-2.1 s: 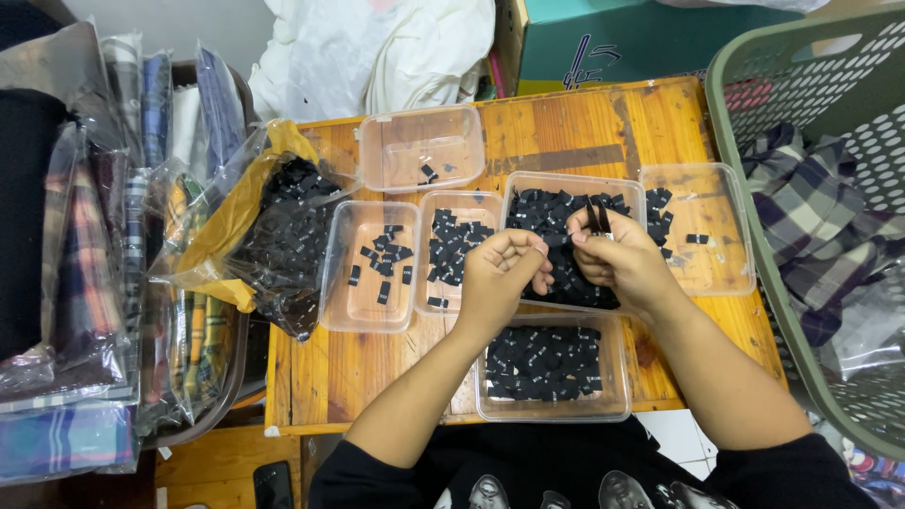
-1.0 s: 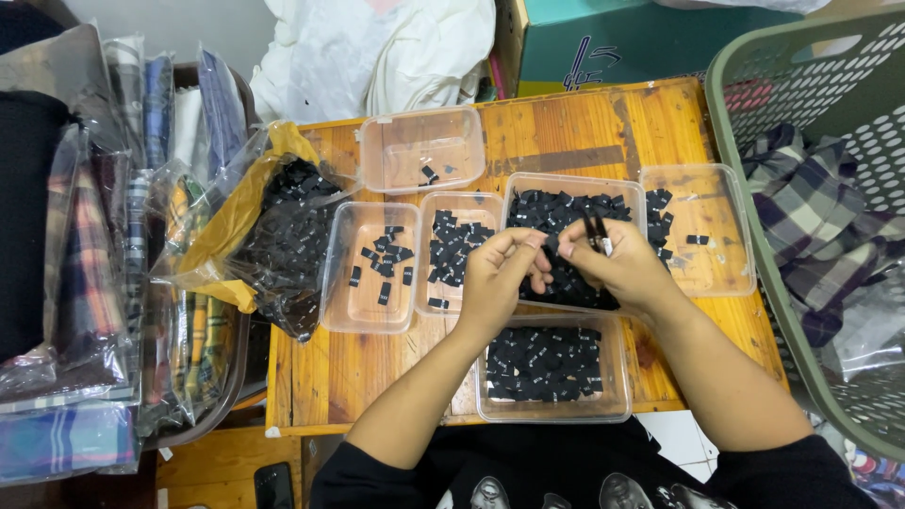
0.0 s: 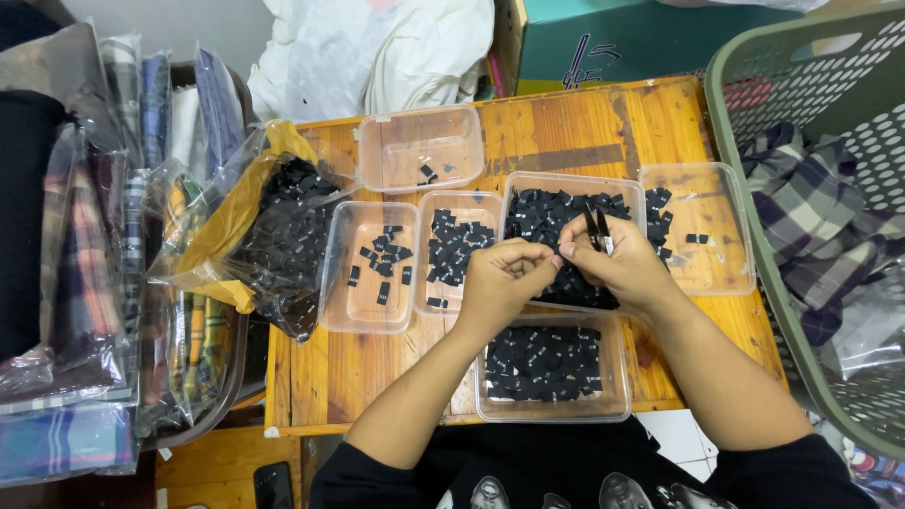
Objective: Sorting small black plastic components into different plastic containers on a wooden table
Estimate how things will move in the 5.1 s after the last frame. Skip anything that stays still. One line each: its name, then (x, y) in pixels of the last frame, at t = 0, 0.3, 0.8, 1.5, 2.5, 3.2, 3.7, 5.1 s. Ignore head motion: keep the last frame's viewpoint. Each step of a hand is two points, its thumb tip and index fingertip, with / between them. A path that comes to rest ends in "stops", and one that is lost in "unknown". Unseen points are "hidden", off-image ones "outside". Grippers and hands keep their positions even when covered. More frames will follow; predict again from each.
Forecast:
black thread snips: (598, 229) (601, 226) (599, 225) (568, 255) stops
right hand: (559, 247)/(558, 240) (564, 247)/(565, 243) (573, 233)/(566, 238) (566, 230)/(565, 277) (565, 230)/(576, 274) stops

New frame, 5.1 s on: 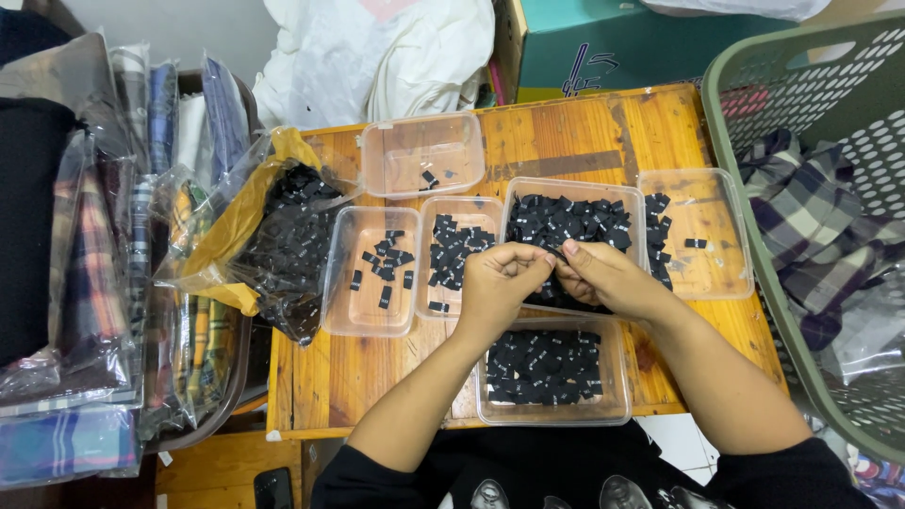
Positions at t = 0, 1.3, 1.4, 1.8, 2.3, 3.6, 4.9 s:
black thread snips: (566, 259) (603, 224) (604, 226) (648, 232) (605, 243) (600, 248) (611, 239)
small black size label: (554, 256) (524, 244) (494, 234) hidden hidden hidden hidden
left hand: (551, 258)/(553, 252) (515, 250)/(517, 243) (489, 243)/(493, 235) (493, 237)/(484, 242) (537, 254)/(539, 254) (540, 250)/(538, 257) (530, 249)/(557, 258)
right hand: (564, 236)/(577, 279) (579, 226)/(570, 233) (580, 228)/(570, 238) (600, 227)/(601, 224) (576, 233)/(575, 230) (564, 257)/(565, 254) (568, 249)/(568, 249)

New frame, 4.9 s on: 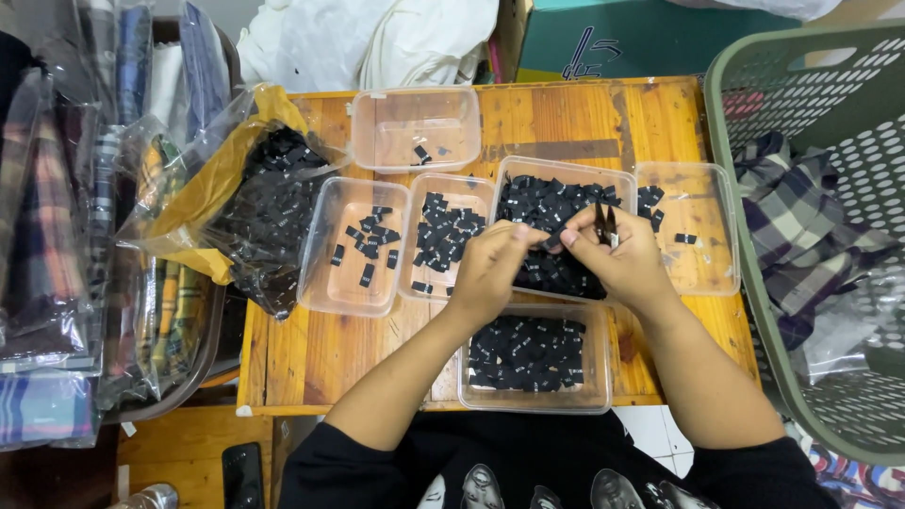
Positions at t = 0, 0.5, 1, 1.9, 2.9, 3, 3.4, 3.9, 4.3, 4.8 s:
black thread snips: (607, 226) (589, 237) (562, 241) stops
left hand: (524, 230)/(551, 242) (544, 237)/(542, 233) (540, 240)/(540, 233) stops
right hand: (562, 233)/(562, 233) (601, 207)/(556, 241) (566, 225)/(556, 265) (563, 225)/(562, 267) stops

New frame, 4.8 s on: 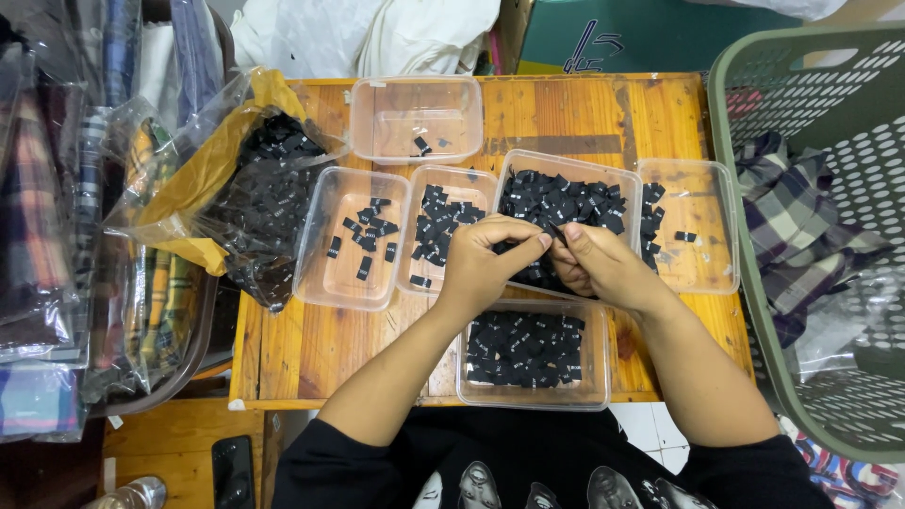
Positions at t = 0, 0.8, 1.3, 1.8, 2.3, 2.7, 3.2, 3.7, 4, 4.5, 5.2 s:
black thread snips: (561, 238) (616, 216) (611, 217) (607, 216) (603, 217) (604, 219) (603, 219) (591, 207) (561, 234) (575, 234) (596, 233)
small black size label: (550, 232) (482, 197) (425, 185) (393, 202) (389, 203) hidden hidden hidden hidden hidden hidden
left hand: (545, 241)/(549, 238) (468, 211)/(472, 204) (427, 194)/(422, 181) (382, 200)/(389, 226) (383, 197)/(391, 215) (343, 185)/(339, 236) (521, 238)/(514, 230) (519, 254)/(514, 245) (519, 254)/(514, 249) (533, 229)/(538, 218) (547, 243)/(545, 232)
right hand: (568, 221)/(568, 264) (638, 196)/(605, 239) (628, 196)/(599, 238) (618, 198)/(602, 241) (612, 200)/(596, 243) (616, 201)/(596, 243) (619, 198)/(588, 238) (576, 223)/(564, 225) (562, 245)/(555, 228) (561, 243)/(552, 232) (561, 227)/(561, 228)

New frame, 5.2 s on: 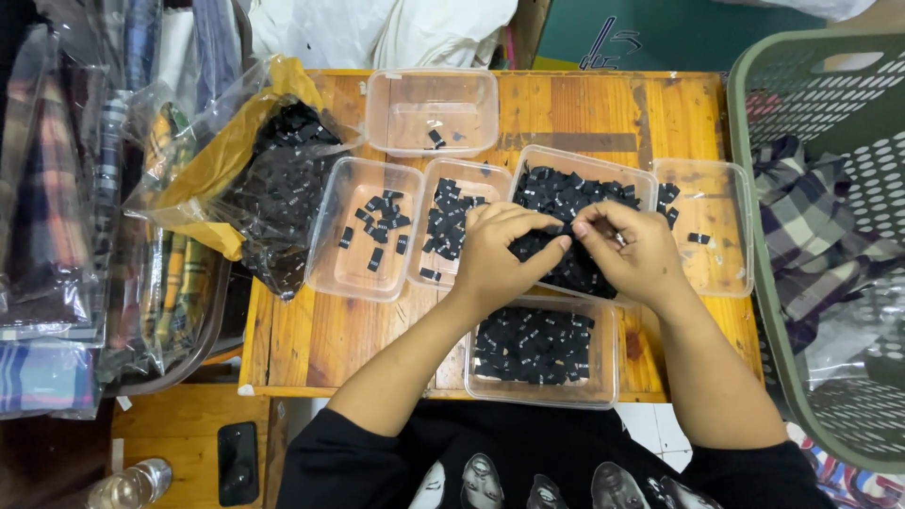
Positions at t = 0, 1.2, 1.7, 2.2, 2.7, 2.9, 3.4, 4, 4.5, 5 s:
black thread snips: (611, 232) (566, 236) stops
right hand: (576, 224)/(575, 225) (576, 226)/(555, 262) (575, 223)/(560, 263) (575, 223)/(562, 264) stops

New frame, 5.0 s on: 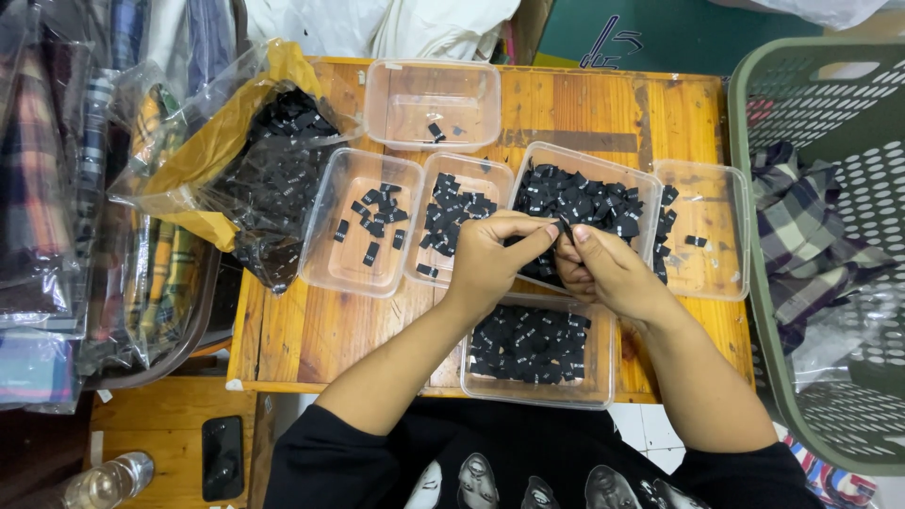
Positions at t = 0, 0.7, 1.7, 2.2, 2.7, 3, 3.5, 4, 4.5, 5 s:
black thread snips: (568, 233) (608, 227) (604, 221) (607, 217) (605, 216) (606, 217) (620, 207) (575, 234) stops
right hand: (577, 224)/(572, 264) (566, 233)/(566, 225) (566, 230)/(564, 225) (573, 225)/(571, 221) (570, 225)/(568, 224) (574, 224)/(571, 222) (591, 211)/(584, 211) (587, 216)/(564, 258) (588, 212)/(571, 258) (585, 215)/(572, 258)

